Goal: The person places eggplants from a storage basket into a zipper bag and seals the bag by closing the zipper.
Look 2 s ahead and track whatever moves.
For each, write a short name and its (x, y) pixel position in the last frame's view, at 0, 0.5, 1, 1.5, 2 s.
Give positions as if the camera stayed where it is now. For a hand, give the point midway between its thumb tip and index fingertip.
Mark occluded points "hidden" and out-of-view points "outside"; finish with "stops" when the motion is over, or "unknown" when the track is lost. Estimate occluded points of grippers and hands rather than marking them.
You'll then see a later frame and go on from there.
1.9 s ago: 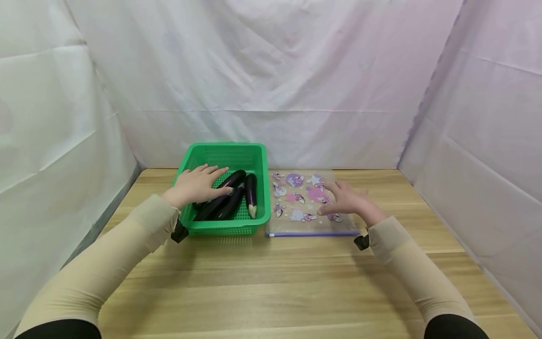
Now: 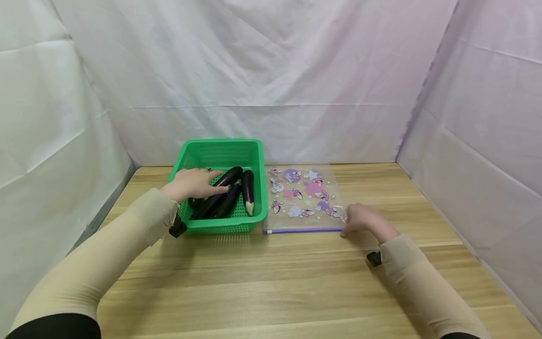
left hand: (223, 181) (218, 186) (213, 187) (217, 186) (223, 180)

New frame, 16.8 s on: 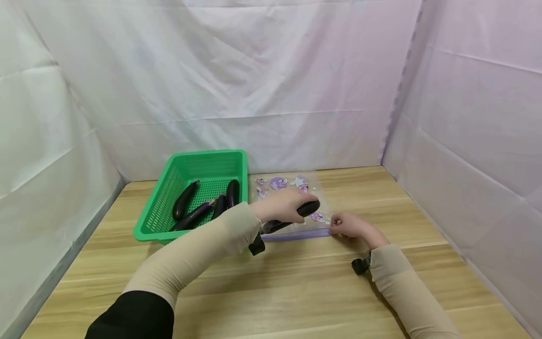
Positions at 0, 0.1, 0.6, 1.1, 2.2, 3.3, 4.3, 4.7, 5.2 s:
dark purple eggplant: (291, 217) (293, 220) (295, 231) (294, 237) (294, 240) (291, 240) (284, 236) (284, 233) (287, 232)
left hand: (312, 211) (313, 215) (315, 226) (314, 233) (311, 235) (306, 229) (293, 222) (294, 214) (297, 223)

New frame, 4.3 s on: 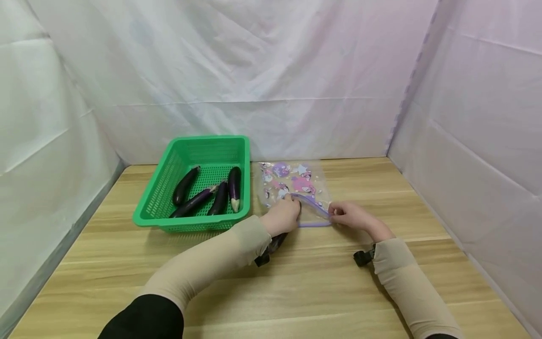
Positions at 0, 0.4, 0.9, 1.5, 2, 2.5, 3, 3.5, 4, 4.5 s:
dark purple eggplant: (285, 228) (286, 224) (289, 223) (292, 223) (294, 215) (295, 205) (294, 199) (298, 193) (308, 191) (315, 192)
left hand: (296, 214) (296, 206) (300, 214) (298, 220) (299, 211) (300, 209) (299, 208) (305, 203) (317, 208) (319, 213)

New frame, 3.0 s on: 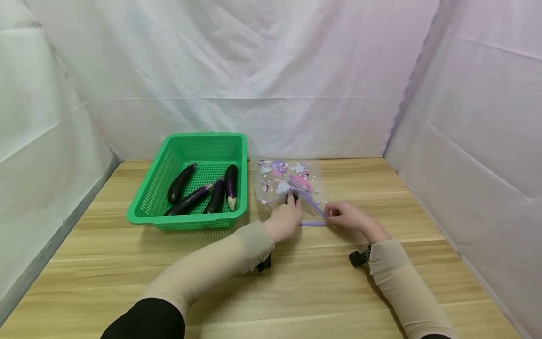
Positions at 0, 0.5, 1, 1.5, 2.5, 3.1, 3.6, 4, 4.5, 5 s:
dark purple eggplant: (291, 199) (296, 193) (306, 190) (313, 191) (317, 190) (317, 190) (319, 188) (321, 187) stops
left hand: (296, 208) (302, 202) (314, 208) (316, 213) (309, 218) (308, 216) (296, 215) (293, 206) (286, 220) (267, 205)
right hand: (328, 220) (328, 220) (328, 219) (328, 220) (329, 222) (330, 222) (333, 212) (337, 210) (336, 214) (341, 212)

